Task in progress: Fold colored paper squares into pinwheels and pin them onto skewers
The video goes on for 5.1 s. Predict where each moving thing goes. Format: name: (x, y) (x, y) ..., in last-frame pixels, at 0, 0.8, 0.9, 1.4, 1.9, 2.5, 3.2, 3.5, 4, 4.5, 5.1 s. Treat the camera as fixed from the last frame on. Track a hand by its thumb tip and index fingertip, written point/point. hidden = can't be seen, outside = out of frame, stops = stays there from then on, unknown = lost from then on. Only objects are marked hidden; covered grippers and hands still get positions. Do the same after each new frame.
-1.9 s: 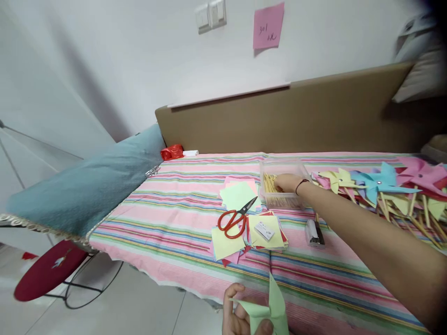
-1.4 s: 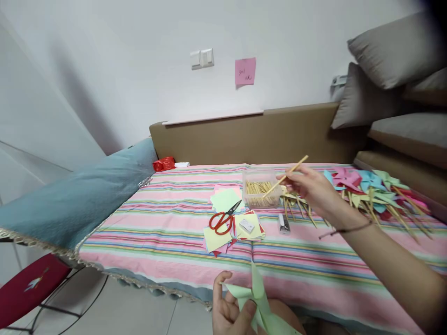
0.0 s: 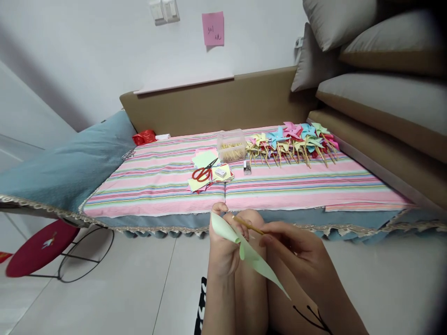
light green paper pinwheel: (244, 249) (234, 231) (235, 230) (235, 233) (239, 229) (238, 226) (239, 226) (239, 226) (239, 224) (237, 226) (234, 231)
wooden skewer: (269, 236) (303, 209) (311, 207) (268, 208) (259, 222) (261, 224) (261, 222) (261, 223) (260, 223) (258, 224) (255, 225)
left hand: (235, 222)/(225, 212) (230, 222)/(216, 202) (229, 221)/(216, 201) (224, 217)/(216, 207) (232, 217)/(222, 210) (228, 215)/(221, 214) (233, 217)/(220, 209) (233, 217)/(220, 209) (233, 216)/(219, 207) (231, 219)/(217, 209) (224, 217)/(213, 213)
right hand: (263, 239)/(256, 234) (290, 210)/(290, 208) (295, 210)/(293, 205) (269, 226)/(267, 204) (263, 228)/(249, 224) (261, 227)/(250, 221) (262, 223)/(254, 220) (262, 223)/(254, 221) (260, 225)/(252, 219) (257, 228)/(251, 219) (254, 232)/(248, 219)

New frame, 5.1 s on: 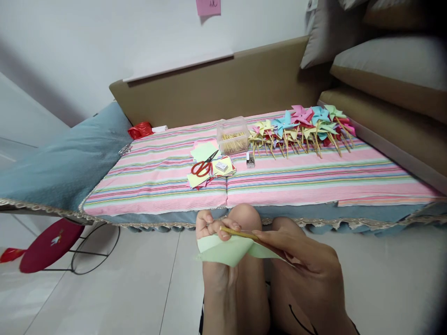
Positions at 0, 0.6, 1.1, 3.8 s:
light green paper pinwheel: (236, 249) (235, 263) (235, 269) (269, 117)
wooden skewer: (262, 241) (262, 248) (263, 251) (276, 136)
left hand: (222, 234)/(210, 224) (204, 233)/(205, 224) (209, 246)/(205, 225) (259, 195)/(257, 194)
right hand: (261, 247)/(253, 235) (266, 251)/(260, 247) (268, 254)/(259, 246) (275, 135)/(275, 140)

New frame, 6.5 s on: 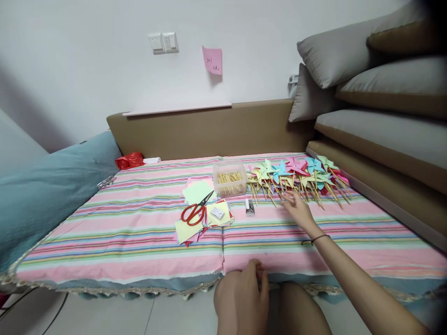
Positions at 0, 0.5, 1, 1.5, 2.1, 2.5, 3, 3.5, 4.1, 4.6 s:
yellow paper square: (218, 213) (218, 213) (222, 211) (219, 211) (233, 200) (258, 223) (268, 273) outside outside (286, 324)
small white box: (217, 213) (217, 213) (218, 213) (203, 215) (219, 215) (221, 211) stops
left hand: (262, 273)/(260, 267) (225, 232)/(226, 231) (223, 215)/(215, 206) (208, 212)/(194, 214) (224, 217)/(214, 211) (228, 215)/(219, 207) (260, 281)/(269, 286) outside/(287, 333) outside/(272, 322) (281, 321)/(266, 296)
right hand: (281, 202)/(282, 193) (234, 223)/(230, 221) (230, 221)/(226, 224) (231, 213)/(229, 216) (242, 202)/(241, 205) (271, 226)/(270, 227) (277, 314)/(273, 322) outside outside (318, 321)/outside

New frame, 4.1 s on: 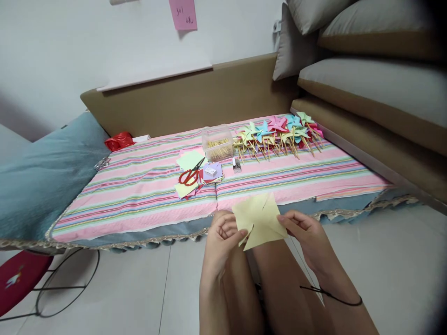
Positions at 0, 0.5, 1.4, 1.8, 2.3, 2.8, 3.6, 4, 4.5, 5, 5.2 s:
yellow paper square: (258, 221) (250, 217) (259, 217) (257, 219) (254, 218) (256, 235) (260, 243) (259, 243) (256, 241) stops
left hand: (247, 229)/(241, 218) (246, 216)/(240, 209) (260, 217)/(251, 210) (259, 219)/(251, 209) (258, 215)/(243, 209) (245, 218)/(237, 211) (251, 230)/(251, 228) (256, 231)/(252, 225) (256, 227)/(250, 225) (260, 223)/(250, 223) (259, 223)/(248, 218)
right hand: (278, 216)/(283, 228) (268, 212)/(271, 223) (265, 217)/(270, 219) (263, 220)/(269, 222) (261, 215)/(274, 204) (259, 228)/(267, 207) (260, 233)/(265, 209) (260, 236)/(266, 210) (257, 234)/(266, 210) (257, 229)/(268, 207) (258, 229)/(268, 209)

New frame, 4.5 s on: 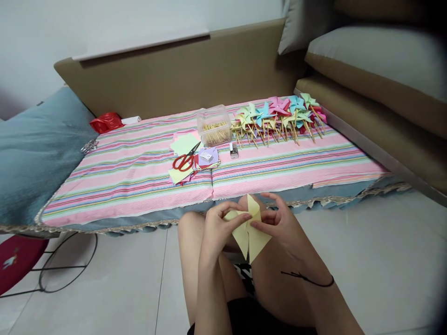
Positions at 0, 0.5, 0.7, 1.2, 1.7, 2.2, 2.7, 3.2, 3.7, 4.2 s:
yellow paper square: (250, 228) (250, 226) (250, 225) (250, 220) (249, 219) (249, 215) (251, 214) (253, 211) stops
left hand: (251, 214)/(245, 212) (255, 210)/(245, 210) (254, 210)/(243, 205) (251, 207)/(230, 193) (250, 206)/(229, 193) (253, 208)/(232, 196) (247, 204)/(231, 198) (243, 205)/(243, 204) (255, 209)/(242, 205) (256, 208)/(242, 201)
right hand: (252, 220)/(261, 196) (252, 216)/(264, 193) (253, 216)/(264, 195) (256, 212)/(268, 195) (254, 213)/(268, 195) (257, 209)/(271, 195) (258, 208)/(271, 193) (259, 205)/(274, 193) (261, 205)/(276, 191) (262, 205)/(277, 190)

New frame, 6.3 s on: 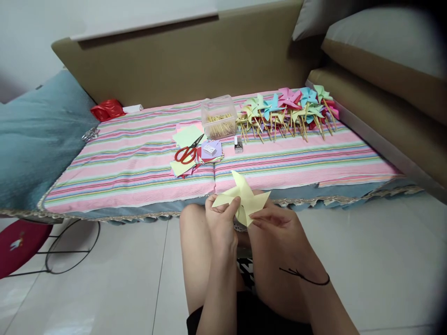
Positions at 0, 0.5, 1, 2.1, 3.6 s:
yellow paper square: (243, 199) (248, 195) (251, 194) (252, 194) (220, 188)
left hand: (239, 196)/(220, 198) (247, 198)/(226, 199) (251, 199)/(228, 198) (241, 196)/(229, 192) (216, 184)/(201, 185)
right hand: (253, 220)/(252, 216) (253, 202)/(259, 203) (255, 198)/(263, 205) (255, 195)/(273, 184) (239, 143)/(237, 145)

